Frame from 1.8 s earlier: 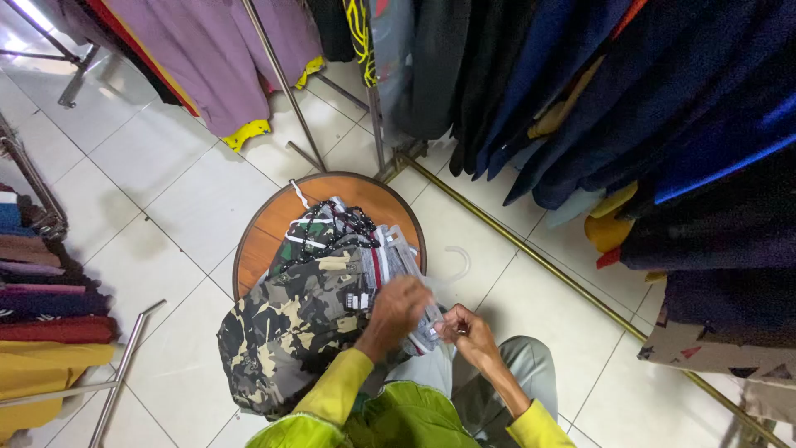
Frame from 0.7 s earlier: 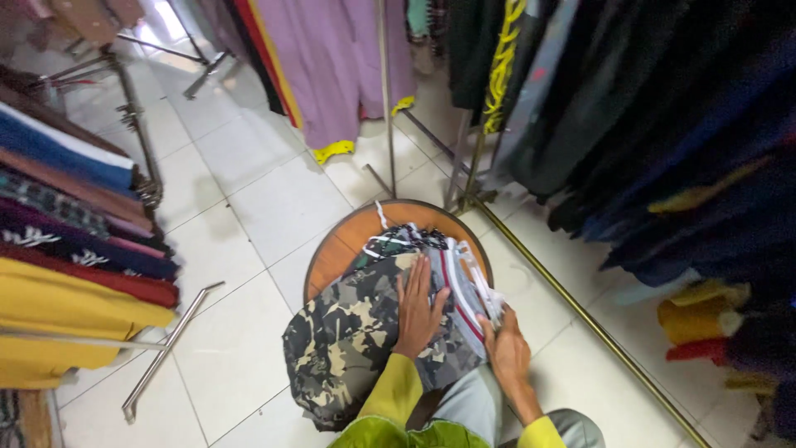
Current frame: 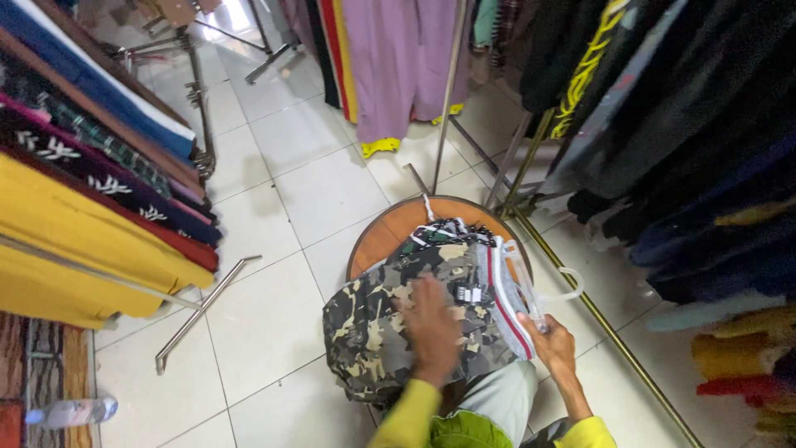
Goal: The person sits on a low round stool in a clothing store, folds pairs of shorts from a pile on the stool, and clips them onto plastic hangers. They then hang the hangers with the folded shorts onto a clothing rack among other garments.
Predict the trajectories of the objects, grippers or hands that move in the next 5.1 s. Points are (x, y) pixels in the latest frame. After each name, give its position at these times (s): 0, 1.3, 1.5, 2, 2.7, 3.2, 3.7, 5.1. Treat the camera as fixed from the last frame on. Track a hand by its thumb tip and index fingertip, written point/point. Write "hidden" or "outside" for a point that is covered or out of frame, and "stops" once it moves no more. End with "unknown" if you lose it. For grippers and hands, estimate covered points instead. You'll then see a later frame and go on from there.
grey and beige camouflage shorts: (417, 321) (433, 326) (433, 334) (608, 273) (769, 300) (761, 307) outside outside
translucent plastic clip hanger: (525, 292) (497, 284) (480, 261) (691, 98) outside outside outside outside
left hand: (450, 311)/(434, 280) (535, 313)/(487, 238) (489, 301)/(502, 216) (701, 95)/(666, 101) outside outside outside outside/(719, 308)
right hand: (521, 318)/(530, 330) (467, 333)/(485, 304) (449, 379)/(464, 304) (544, 354)/(547, 329) (602, 362)/(573, 344) (593, 398)/(579, 365) (528, 374)/(513, 334) outside

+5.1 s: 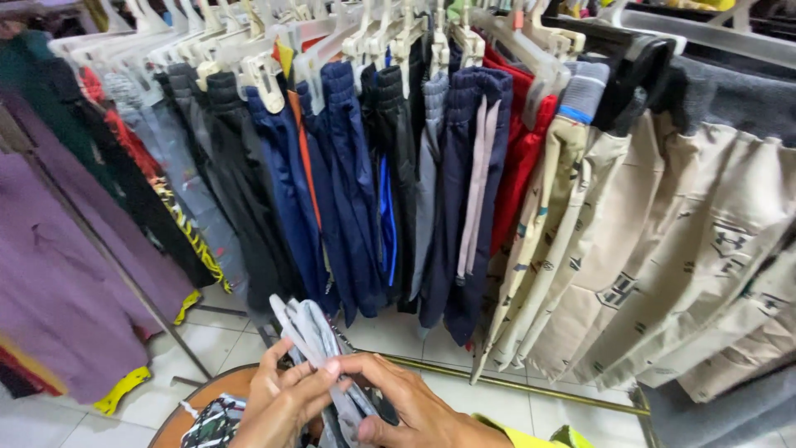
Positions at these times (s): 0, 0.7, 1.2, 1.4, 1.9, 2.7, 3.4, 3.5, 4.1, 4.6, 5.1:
grey and beige camouflage shorts: (338, 392) (317, 370) (320, 384) (307, 389) (293, 396) (267, 411) (304, 402) (304, 405) (343, 398) (331, 391) (330, 388)
translucent plastic clip hanger: (317, 361) (317, 357) (290, 365) (279, 363) (263, 371) (223, 382) (262, 379) (264, 381) (316, 356) (295, 366) (300, 363)
left hand: (325, 362)/(298, 340) (323, 406)/(316, 365) (300, 406)/(291, 366) (291, 405)/(283, 366) (269, 406)/(265, 365) (217, 386)/(245, 362) (254, 391)/(268, 356) (257, 396)/(275, 355) (319, 360)/(349, 327) (292, 375)/(315, 332) (297, 372)/(320, 323)
right hand: (367, 422)/(333, 359) (383, 331)/(373, 286) (513, 63)/(547, 49) (505, 76)/(542, 58) (446, 49)/(500, 41) (488, 58)/(499, 44) (388, 54)/(431, 9) (377, 56)/(407, 9) (479, 68)/(500, 42) (485, 52)/(493, 34) (390, 60)/(410, 33)

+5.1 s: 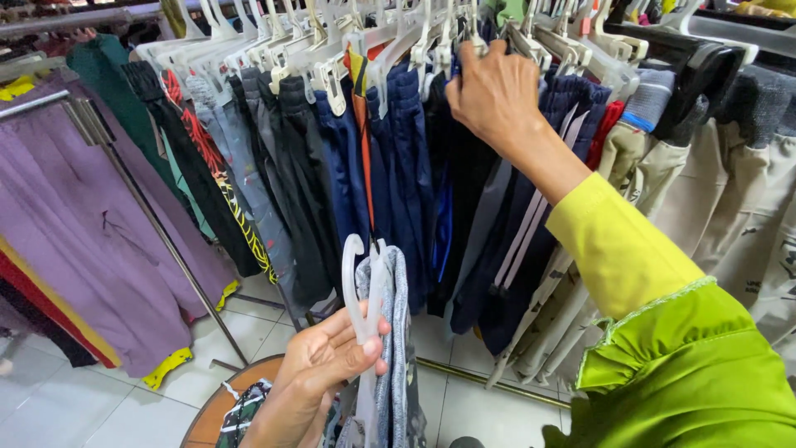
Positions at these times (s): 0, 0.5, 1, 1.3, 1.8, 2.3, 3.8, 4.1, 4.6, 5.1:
grey and beige camouflage shorts: (396, 361) (407, 371) (359, 355) (372, 353) (410, 346) (471, 336) (499, 274) (519, 260) (457, 180) (465, 181)
translucent plastic clip hanger: (371, 336) (378, 332) (346, 331) (347, 326) (401, 285) (468, 280) (512, 125) (517, 120) (467, 17) (454, 26)
left hand: (373, 340)/(385, 306) (385, 339)/(401, 324) (346, 334)/(357, 309) (349, 331)/(361, 300) (409, 293)/(419, 273) (491, 290)/(469, 252) (398, 197)/(395, 199) (394, 204)/(393, 203) (395, 205)/(396, 199) (451, 178)/(435, 162)
right hand: (456, 77)/(476, 53) (465, 73)/(476, 62) (415, 56)/(427, 52) (389, 53)/(405, 49) (426, 256)/(417, 216) (477, 320)/(468, 252) (533, 142)/(536, 84) (508, 140)/(535, 90) (464, 8)/outside (449, 18)/(467, 4)

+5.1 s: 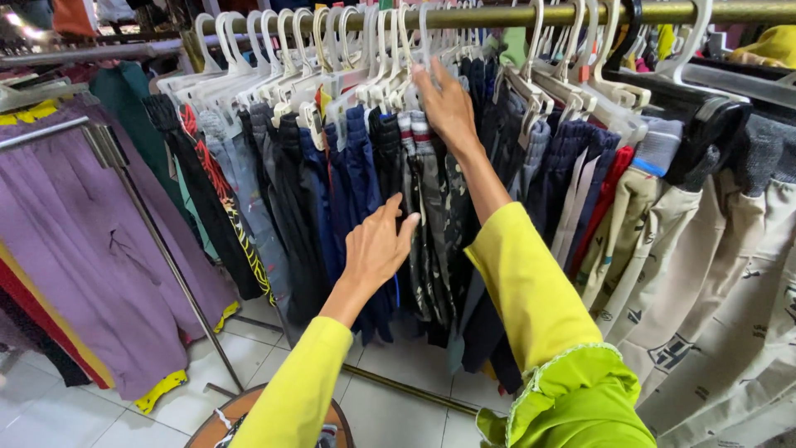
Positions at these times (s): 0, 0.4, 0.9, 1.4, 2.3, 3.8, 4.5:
grey and beige camouflage shorts: (435, 218) (439, 183) (425, 209) (424, 227) (424, 227) hidden hidden
left hand: (414, 217)/(402, 201) (426, 260)/(403, 240) (409, 347)/(404, 347) outside outside outside outside
right hand: (415, 71)/(437, 57) (403, 203)/(444, 160) (402, 309)/(410, 298) outside (409, 344)/(427, 322) outside (294, 439)/(306, 429)

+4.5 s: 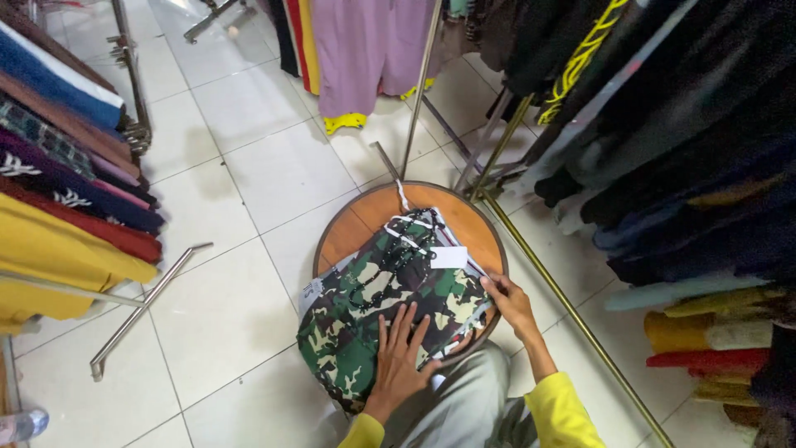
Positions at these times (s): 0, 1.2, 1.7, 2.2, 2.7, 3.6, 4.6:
green camouflage shorts: (388, 311) (390, 313) (400, 280) (392, 321) (384, 322) stops
left hand: (440, 361)/(425, 316) (448, 342)/(416, 307) (317, 343)/(312, 319) (361, 400)/(349, 355) (421, 299)/(415, 273) (389, 297)/(375, 274) (371, 348)/(337, 328)
right hand: (484, 279)/(490, 275) (459, 250)/(466, 248) (455, 220)/(452, 190) (474, 320)/(482, 286) (412, 289)/(417, 258) (396, 298)/(396, 272) (414, 311)/(410, 284)

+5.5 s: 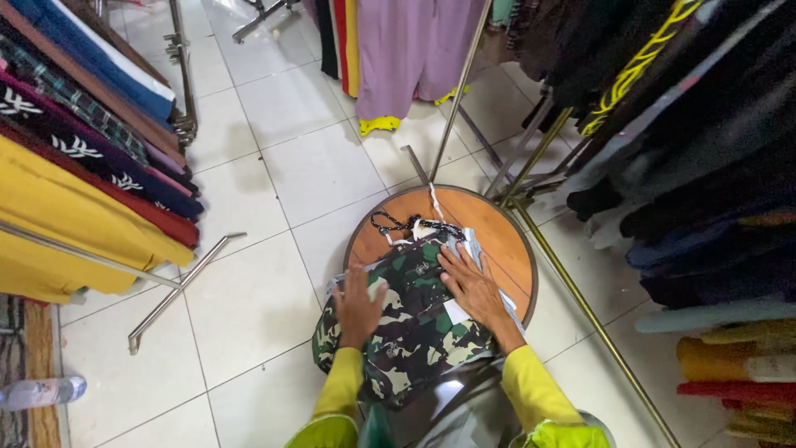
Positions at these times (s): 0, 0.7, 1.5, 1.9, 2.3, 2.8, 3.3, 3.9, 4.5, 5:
left hand: (388, 286)/(362, 263) (430, 334)/(400, 305) (435, 299)/(422, 272) (425, 276)/(402, 252) (418, 263)/(419, 230) (433, 252)/(427, 251) (384, 276)/(378, 261) (409, 252)/(407, 247) (433, 273)/(411, 245) (409, 301)/(394, 276)
right hand: (445, 275)/(439, 255) (455, 307)/(460, 273) (452, 280)/(454, 257) (446, 286)/(446, 256) (448, 277)/(447, 261) (448, 283)/(448, 261) (449, 282)/(449, 261) (450, 279)/(450, 260) (437, 272)/(445, 241) (449, 276)/(453, 248)

